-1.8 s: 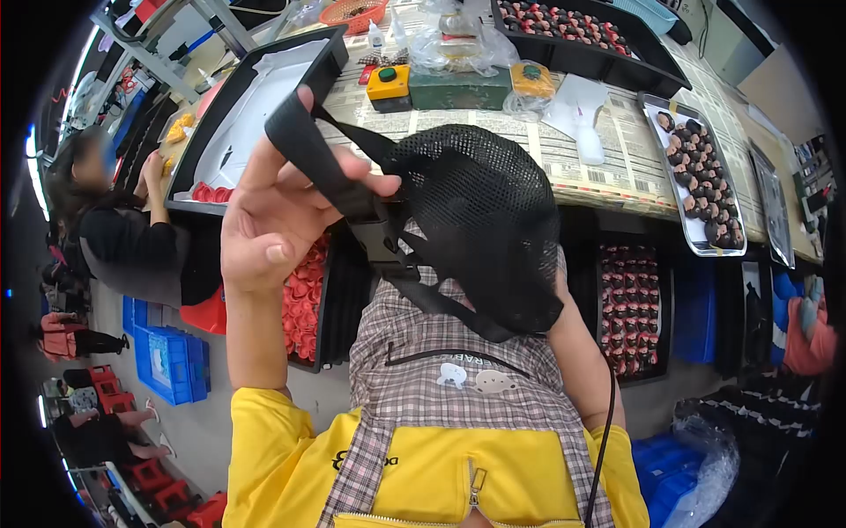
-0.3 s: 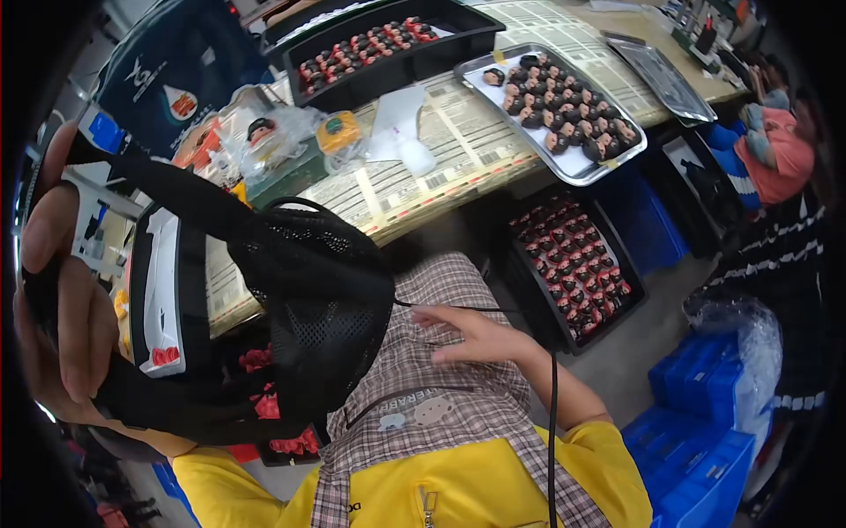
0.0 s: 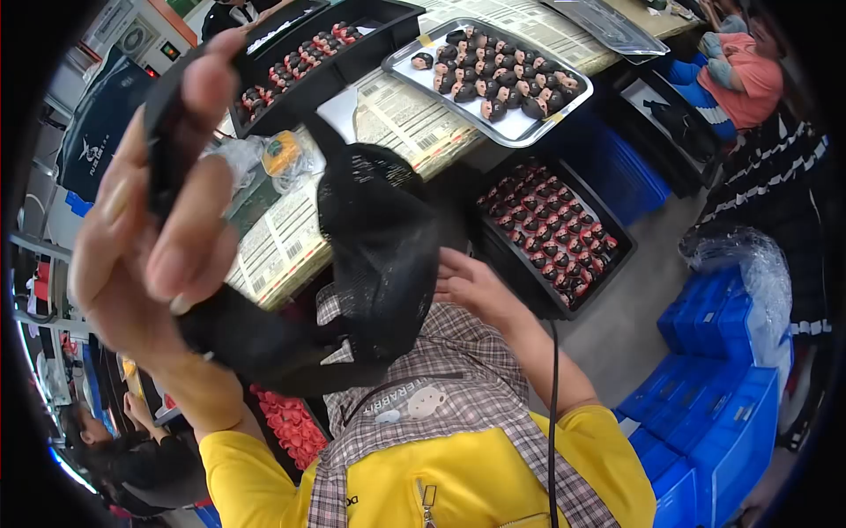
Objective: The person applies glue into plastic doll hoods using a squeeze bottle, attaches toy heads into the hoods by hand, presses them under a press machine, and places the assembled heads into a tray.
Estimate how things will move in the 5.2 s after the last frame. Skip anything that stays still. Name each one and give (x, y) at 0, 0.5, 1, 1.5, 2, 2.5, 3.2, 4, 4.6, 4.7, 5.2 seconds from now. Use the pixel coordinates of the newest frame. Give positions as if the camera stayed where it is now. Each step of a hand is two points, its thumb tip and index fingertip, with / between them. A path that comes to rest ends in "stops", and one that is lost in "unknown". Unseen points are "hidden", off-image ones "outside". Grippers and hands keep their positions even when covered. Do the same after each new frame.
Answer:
black waist bag with strap: (377, 251) (569, 291) (554, 307) (543, 328) (497, 296) (460, 275) (464, 272) (511, 216) (485, 199) (491, 200) (586, 282)
left hand: (135, 170)/(203, 55) (595, 229)/(595, 173) (487, 284)/(503, 265) (481, 298)/(484, 279) (487, 242)/(538, 260) (440, 246)/(483, 257) (452, 274)/(452, 247) (463, 274)/(468, 265) (465, 264)/(472, 264) (467, 264)/(474, 264) (467, 271)/(474, 271)
right hand: (440, 285)/(420, 249) (547, 323)/(577, 258) (570, 318)/(570, 315) (583, 335)/(587, 308) (688, 351)/(639, 256) (633, 277)/(619, 213) (460, 301)/(473, 272) (506, 223)/(519, 208) (482, 193)/(500, 186) (483, 200)/(509, 187) (573, 298)/(578, 299)

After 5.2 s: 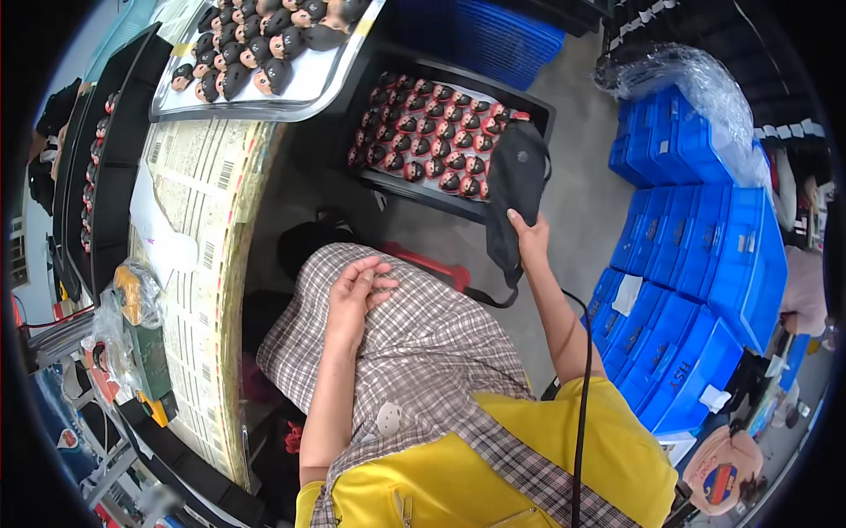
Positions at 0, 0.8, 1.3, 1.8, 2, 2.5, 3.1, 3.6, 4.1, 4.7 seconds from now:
black waist bag with strap: (516, 185) (497, 201) (489, 213) (484, 210) (435, 242) (376, 306) (355, 355) (383, 292) (395, 308) (628, 192)
black tray with white paper liner: (178, 462) (178, 462) (178, 462) (178, 462) (178, 462) (192, 480) (198, 453) (230, 496) (281, 489) (426, 371)
left hand: (369, 269)/(378, 261) (372, 277)/(381, 266) (371, 278)/(381, 267) (366, 302)/(370, 288) (312, 385)/(308, 368) outside (226, 523)/(226, 525) outside outside (214, 393)/(206, 374)
right hand: (510, 211)/(516, 206) (510, 213)/(518, 206) (510, 225)/(517, 206) (505, 225)/(513, 209) (474, 241)/(477, 217) (425, 283)/(412, 242) (404, 329)/(398, 280) (436, 272)/(429, 227) (441, 288)/(426, 258) (589, 254)/(587, 243)

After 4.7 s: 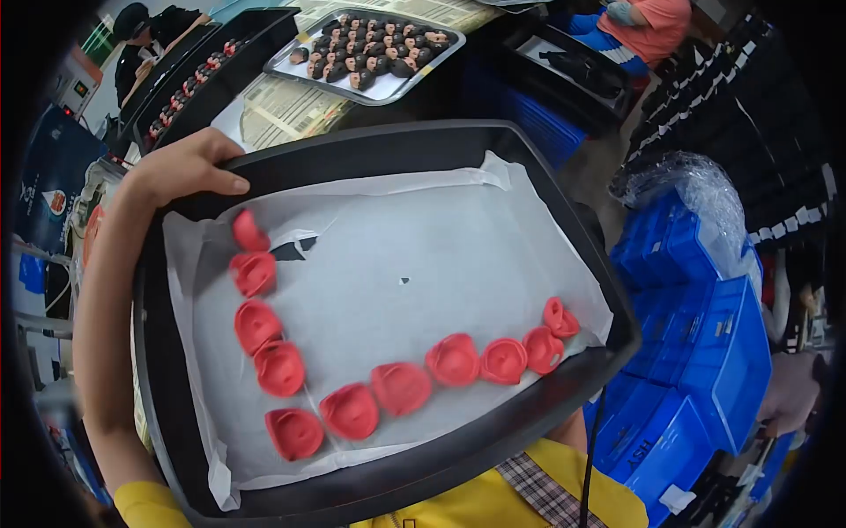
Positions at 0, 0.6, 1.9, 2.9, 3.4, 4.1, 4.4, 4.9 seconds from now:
black waist bag with strap: (590, 227) (593, 319) (452, 248) (459, 242) stops
black tray with white paper liner: (383, 317) (484, 217) (469, 190) stops
black tray full of red hoods: (226, 411) (226, 411) (226, 411) (226, 411) (265, 452) (280, 464) (269, 500) (201, 508)
left hand: (238, 194)/(238, 190) (412, 161)/(404, 161) (304, 273)/(309, 268) (252, 455)/(245, 455) (317, 481)/(320, 480) (337, 489)/(334, 487) outside/(357, 527) outside
right hand: (557, 300)/(558, 292) (585, 333)/(590, 327) (481, 253)/(488, 221) (448, 310)/(451, 309) (277, 321)/(275, 324) (283, 318)/(283, 321) (273, 338)/(275, 343) (276, 343)/(281, 347)

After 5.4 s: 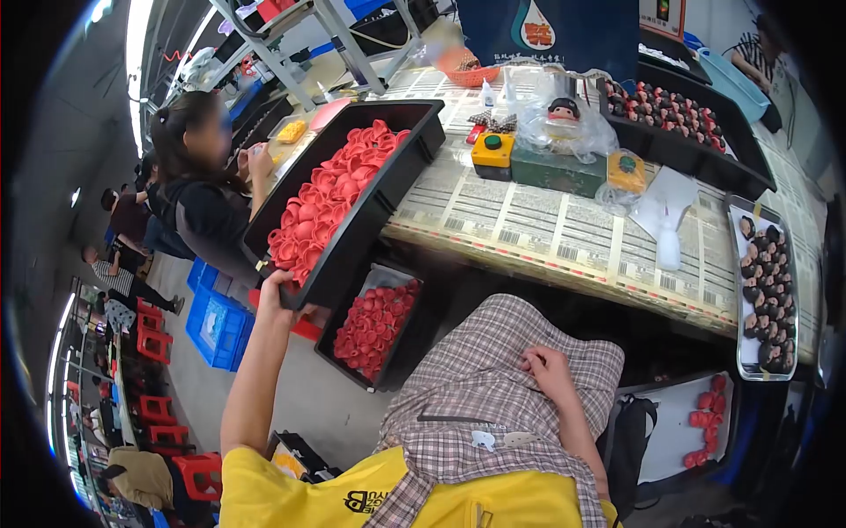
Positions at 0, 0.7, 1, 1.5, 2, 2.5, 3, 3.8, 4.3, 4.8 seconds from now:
black tray full of red hoods: (341, 198) (365, 157) (366, 158) (376, 146) stops
large handful of red hoods: (705, 416) (705, 416) (705, 416) (705, 416) (705, 416) (705, 419) (697, 424) (682, 424) (677, 426) (677, 392)
small handful of red hoods: (698, 458) (698, 458) (698, 458) (698, 458) (698, 458) hidden hidden (684, 449) (697, 460) (676, 436)
left hand: (290, 273)/(299, 270) (323, 208)/(329, 211) (324, 211)/(339, 216) (524, 331)/(543, 313) (674, 417)/(681, 417) (696, 418)/(723, 402) (691, 426)/(714, 407) (708, 412)/(700, 425) (709, 412)/(703, 432) (703, 370)/(705, 392)
right hand: (529, 356)/(524, 356) (536, 352)/(531, 352) (544, 353)/(541, 352) (576, 499)/(572, 510) (660, 524)/(660, 522) (697, 453)/(705, 449) (697, 427)/(707, 420) (694, 436)/(705, 416) (707, 446)/(716, 430) (672, 443)/(684, 437)

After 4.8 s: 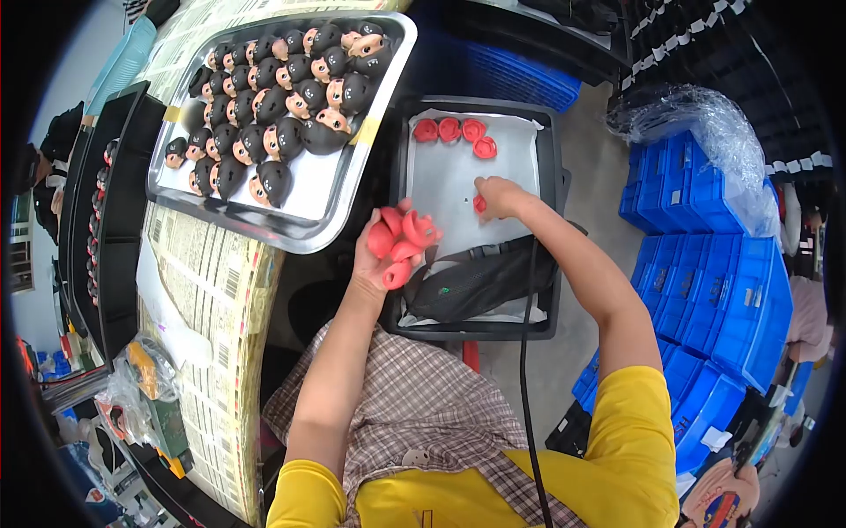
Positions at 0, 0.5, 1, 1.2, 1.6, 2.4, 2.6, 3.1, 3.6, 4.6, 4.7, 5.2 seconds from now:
black waist bag with strap: (478, 284) (478, 284) (478, 284) (478, 284) (478, 284) (478, 284) (483, 297) (473, 295) (491, 296) (476, 269) stops
large handful of red hoods: (400, 242) (386, 293) outside outside hidden hidden hidden hidden hidden hidden hidden hidden
small handful of red hoods: (480, 203) (479, 158) (417, 354) (380, 461) outside hidden hidden hidden hidden hidden hidden hidden
bunch of three red hoods: (449, 131) (449, 131) (449, 131) (449, 131) (449, 131) (449, 131) (449, 131) (449, 131) (449, 131) (433, 139) (433, 137) (453, 140)
left hand: (370, 206)/(405, 200) (350, 260)/(391, 252) outside outside outside (305, 501)/(305, 498) (297, 487)/(299, 482) (297, 471)/(297, 462) (315, 456)/(315, 448) (332, 442)/(332, 434) (335, 440)/(336, 432) (328, 456)/(326, 450)
right hand: (484, 219)/(484, 194) (482, 163)/(479, 152) (565, 402)/(559, 390) (395, 492)/(365, 473) outside (458, 287)/(455, 247) (455, 312)/(460, 277) (497, 308)/(501, 274) (513, 291)/(515, 265) (436, 152)/(444, 135) (439, 154)/(442, 138) (442, 147)/(444, 137)

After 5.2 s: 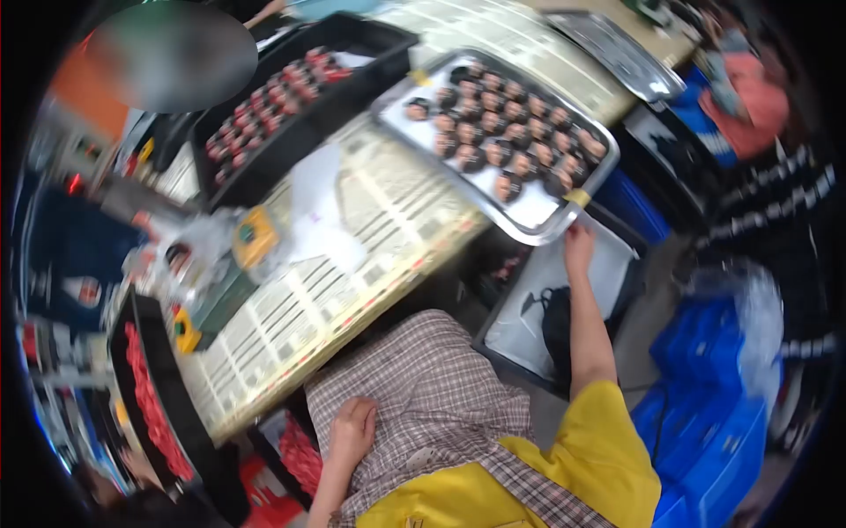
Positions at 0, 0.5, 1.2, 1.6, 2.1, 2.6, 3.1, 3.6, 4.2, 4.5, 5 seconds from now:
bunch of three red hoods: (574, 230) (294, 443) (148, 448) hidden hidden hidden hidden hidden hidden hidden hidden
single red doll hood: hidden hidden hidden hidden hidden hidden (242, 357) (223, 356) (203, 369) (198, 359) (206, 355)
white glue squeeze bottle: (342, 248) (342, 248) (342, 248) (342, 248) (342, 248) (342, 248) (342, 248) (351, 218) (282, 290) (249, 325) (224, 362)
left hand: (372, 412)/(374, 407) (243, 449)/(266, 417) (129, 447)/(129, 429) unknown
right hand: (567, 230)/(571, 224) (301, 464)/(272, 469) (163, 460)/(127, 453) unknown

